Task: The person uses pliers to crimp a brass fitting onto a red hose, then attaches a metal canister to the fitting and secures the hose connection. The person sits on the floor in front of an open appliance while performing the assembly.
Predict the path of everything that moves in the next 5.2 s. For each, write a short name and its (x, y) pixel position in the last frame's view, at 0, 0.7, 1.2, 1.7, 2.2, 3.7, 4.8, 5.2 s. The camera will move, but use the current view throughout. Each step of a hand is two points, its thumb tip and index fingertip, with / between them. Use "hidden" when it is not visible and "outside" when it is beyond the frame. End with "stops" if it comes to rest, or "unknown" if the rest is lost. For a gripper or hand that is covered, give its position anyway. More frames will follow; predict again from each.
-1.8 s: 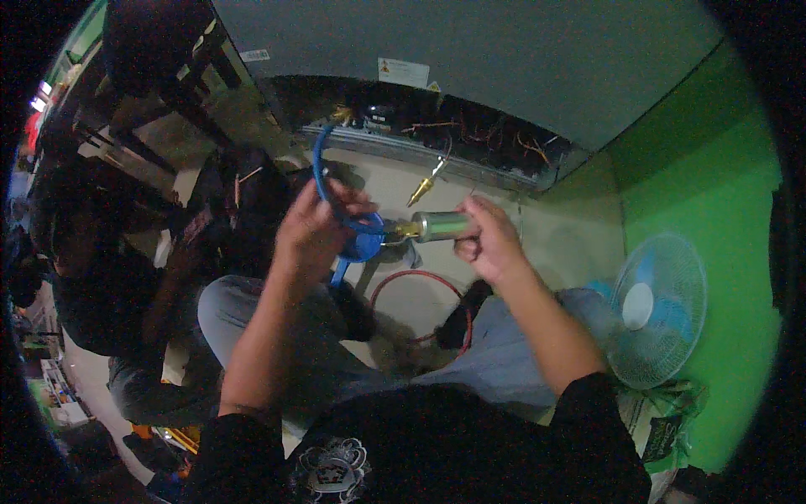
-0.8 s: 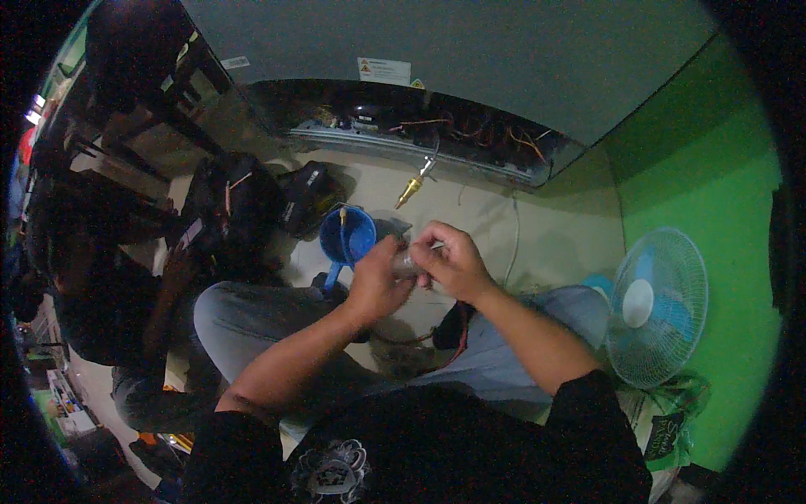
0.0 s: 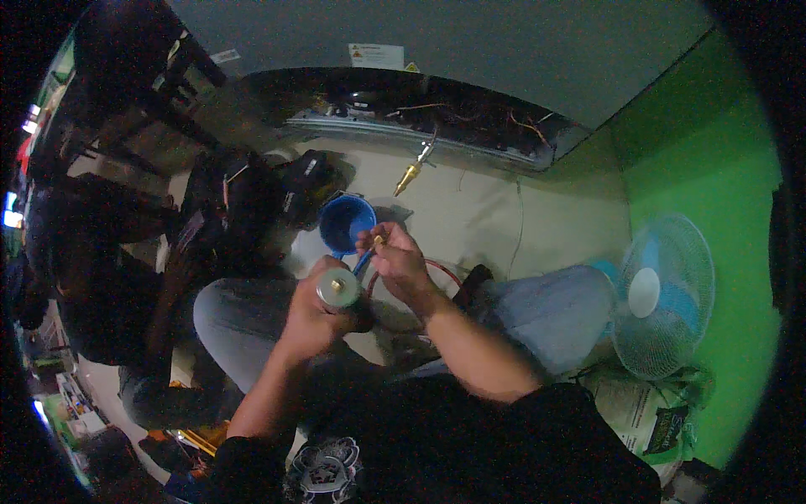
silver metal canister: (338, 295) (297, 369) (295, 245) (324, 261) (327, 255) (329, 249) (331, 250) (367, 235)
canister cap with brass nipple: (338, 287) (261, 371) (283, 235) (321, 255) (324, 249) (325, 244) (328, 245) (371, 219)
short blue hose with brass ends: (361, 263) (393, 346) (346, 247) (366, 237) (367, 237) (366, 241) (368, 238) (394, 238)
left hand: (357, 321)/(349, 296) (326, 379)/(320, 371) (314, 267)/(312, 249) (343, 279)/(339, 253) (344, 275)/(342, 252) (341, 259)/(343, 248) (346, 257)/(346, 251) (383, 257)/(371, 228)
right hand: (376, 238)/(373, 226) (415, 342)/(421, 317) (384, 199)/(379, 198) (397, 198)/(392, 192) (396, 200)/(391, 198) (396, 196)/(389, 192) (390, 195)/(387, 194) (386, 193)/(388, 195)

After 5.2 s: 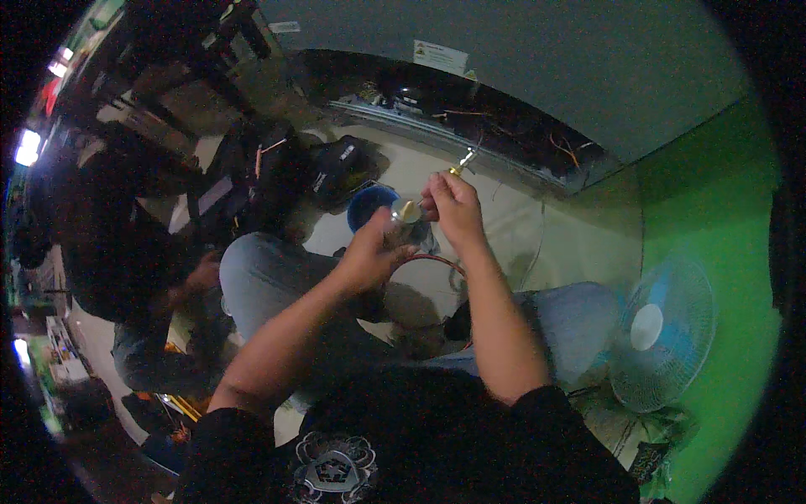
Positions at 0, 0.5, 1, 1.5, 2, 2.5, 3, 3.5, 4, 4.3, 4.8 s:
silver metal canister: (401, 227) (436, 225) (415, 249) (438, 255) (422, 245) (418, 258) (416, 254) (413, 251) (418, 270) (422, 282) (418, 250)
canister cap with brass nipple: (407, 212) (461, 212) (462, 229) (463, 249) (443, 240) (443, 257) (442, 250) (442, 243) (457, 249) (456, 259) (473, 238)
short blue hose with brass ends: (426, 234) (412, 208) (415, 213) (419, 216) (411, 207) (410, 211) (409, 222) (412, 210) stops
left hand: (413, 250)/(405, 221) (445, 238)/(435, 215) (417, 274)/(425, 263) (440, 280)/(454, 260) (438, 266)/(446, 250) (422, 279)/(431, 263) (411, 302)/(432, 285) (419, 281)/(429, 258) (420, 285)/(430, 262) (433, 292)/(439, 272) (420, 271)/(424, 249)
right hand: (425, 190)/(425, 192) (446, 212)/(462, 202) (442, 250)/(427, 234) (470, 245)/(460, 231) (413, 248)/(428, 213) (453, 268)/(433, 260) (418, 324)/(408, 314) (436, 268)/(426, 236) (444, 258)/(448, 218) (442, 270)/(442, 226) (469, 238)/(446, 215)

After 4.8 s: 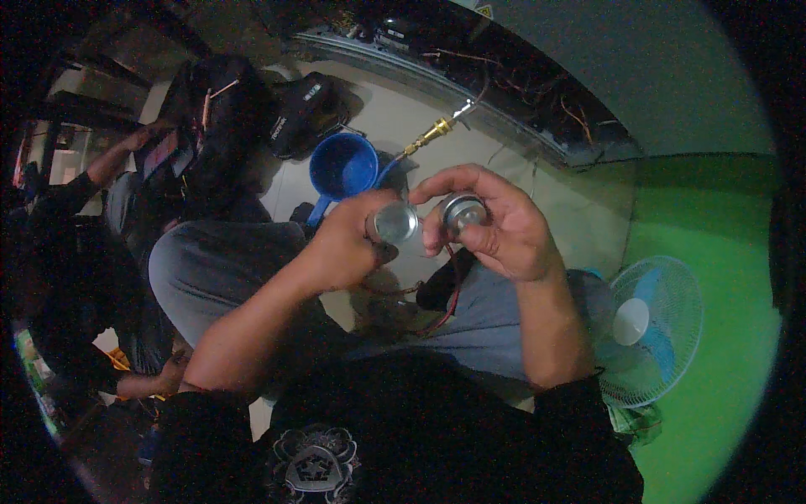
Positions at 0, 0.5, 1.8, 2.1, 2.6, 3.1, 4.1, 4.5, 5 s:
silver metal canister: (392, 224) (390, 215) (413, 254) (441, 211) (436, 210) (423, 216) (428, 220) (420, 217) (428, 216)
canister cap with brass nipple: (463, 215) hidden hidden (448, 226) stops
short blue hose with brass ends: (384, 173) (385, 171) (364, 198) (400, 237) (390, 207) (380, 177) stops
green drink can: hidden hidden (171, 288) (171, 288) (192, 272) stops
left hand: (393, 251)/(400, 223) (388, 245)/(398, 216) (397, 332)/(378, 297) (192, 266)/(172, 264) (201, 264)/(190, 268) (189, 266)/(188, 268) (203, 259)/(191, 277) (197, 258)/(190, 272) (193, 255)/(176, 261)
right hand: (466, 232)/(435, 192) (462, 221)/(471, 215) (431, 250)/(433, 200) (440, 220)/(444, 181) (427, 219)/(430, 187) (415, 230)/(417, 199) (421, 233)/(425, 200) (411, 233)/(418, 198) (419, 234)/(422, 201)

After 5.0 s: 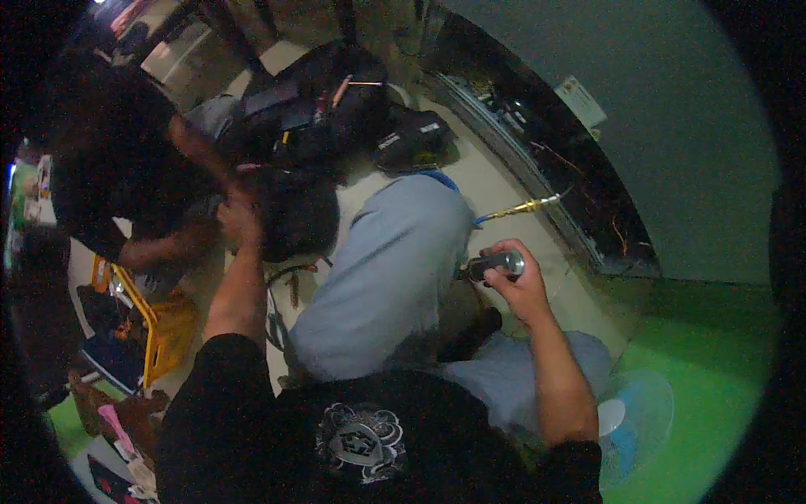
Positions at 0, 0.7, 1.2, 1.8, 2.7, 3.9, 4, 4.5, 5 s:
silver metal canister: (496, 266) (519, 260) (518, 246) (500, 249) (521, 249) (506, 247) (501, 247) (503, 251) (496, 252)
short blue hose with brass ends: (479, 222) (477, 234) (475, 244) hidden hidden (493, 237) (487, 239) hidden hidden
green drink can: (241, 215) (243, 217) (218, 210) (301, 156) (582, 229) (528, 224) (530, 234) (524, 249) (521, 250)
left hand: (252, 203)/(232, 198) (258, 212)/(234, 209) (222, 207)/(200, 188) (276, 135)/(255, 71) (524, 243)/(548, 167) (467, 241)/(506, 191) (469, 246)/(508, 200) (470, 250)/(508, 216) (461, 244)/(501, 213)
right hand: (485, 276)/(495, 253) (505, 275)/(517, 246) (491, 261)/(503, 238) (469, 267)/(478, 253) (487, 263)/(517, 202) (492, 258)/(511, 232) (491, 262)/(509, 231) (486, 261)/(509, 241) (480, 262)/(500, 240)

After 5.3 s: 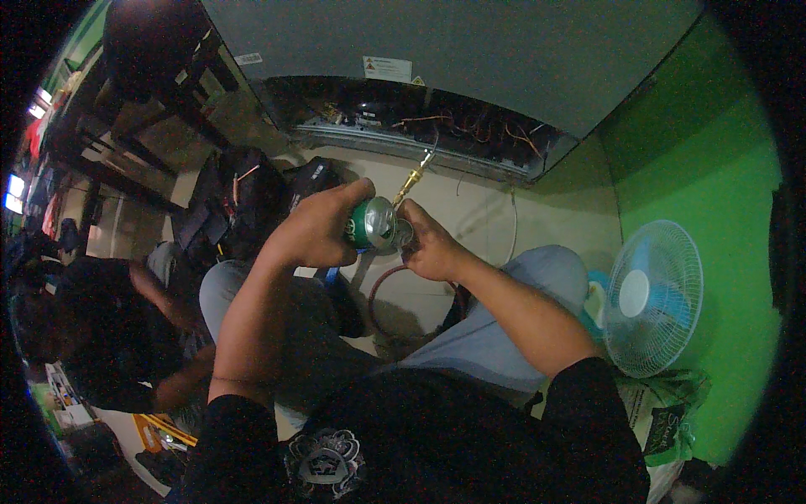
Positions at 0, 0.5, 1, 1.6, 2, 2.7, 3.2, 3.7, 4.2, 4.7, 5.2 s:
silver metal canister: (403, 234) (404, 235) (405, 233) (406, 234) (406, 234) (408, 232) (407, 232) (406, 232) (406, 231) (410, 223) (426, 199)
green drink can: (368, 224) (371, 224) (372, 223) (375, 223) (375, 224) (377, 222) (377, 222) (377, 222) (376, 221) (370, 205) (239, 163)
left hand: (354, 247)/(366, 202) (356, 245)/(367, 200) (358, 242)/(369, 199) (360, 242)/(371, 198) (355, 246)/(372, 194) (356, 239)/(370, 199) (356, 238)/(370, 198) (355, 237)/(371, 198) (359, 238)/(371, 197) (364, 237)/(378, 179) (252, 202)/(232, 131)
right hand: (399, 249)/(399, 224) (404, 248)/(399, 221) (403, 247)/(399, 219) (404, 246)/(403, 224) (405, 247)/(401, 223) (402, 245)/(399, 223) (405, 246)/(400, 224) (406, 245)/(395, 212) (406, 246)/(394, 210) (402, 249)/(394, 190) (417, 220)/(414, 173)

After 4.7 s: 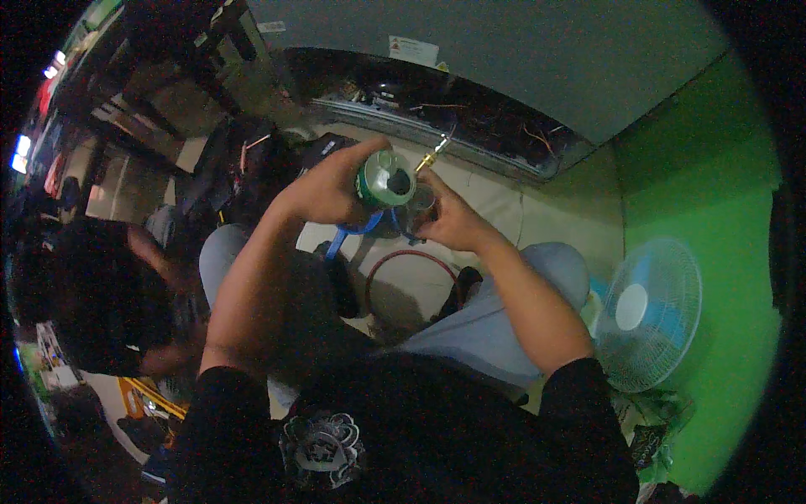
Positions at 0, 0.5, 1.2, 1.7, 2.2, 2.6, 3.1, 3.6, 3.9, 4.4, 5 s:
silver metal canister: (419, 205) (438, 183) (449, 193) (448, 191) (444, 192) (445, 195) (446, 166) (432, 169) (425, 168) (411, 162) (410, 164)
short blue hose with brass ends: (398, 224) (394, 222) (383, 217) (378, 211) (379, 212) (391, 216) (416, 228) (410, 224) (409, 221) (405, 224) (402, 223)
green drink can: (383, 181) (255, 124) (269, 227) (282, 224) (288, 227) hidden hidden hidden hidden hidden hidden
left hand: (373, 213)/(393, 156) (263, 165)/(250, 92) (283, 233)/(264, 219) (295, 224)/(279, 214) (300, 235)/(274, 222) (221, 211)/(207, 190) (459, 195)/(448, 161) (445, 180)/(446, 161) (436, 176)/(440, 151) (426, 184)/(429, 155) (425, 186)/(428, 166)
right hand: (408, 230)/(407, 171) (426, 203)/(428, 156) (438, 214)/(444, 178) (435, 213)/(446, 175) (434, 215)/(442, 177) (430, 220)/(437, 182) (428, 194)/(436, 151) (427, 203)/(424, 174) (418, 205)/(409, 192) (412, 195)/(403, 186) (409, 200)/(400, 191)

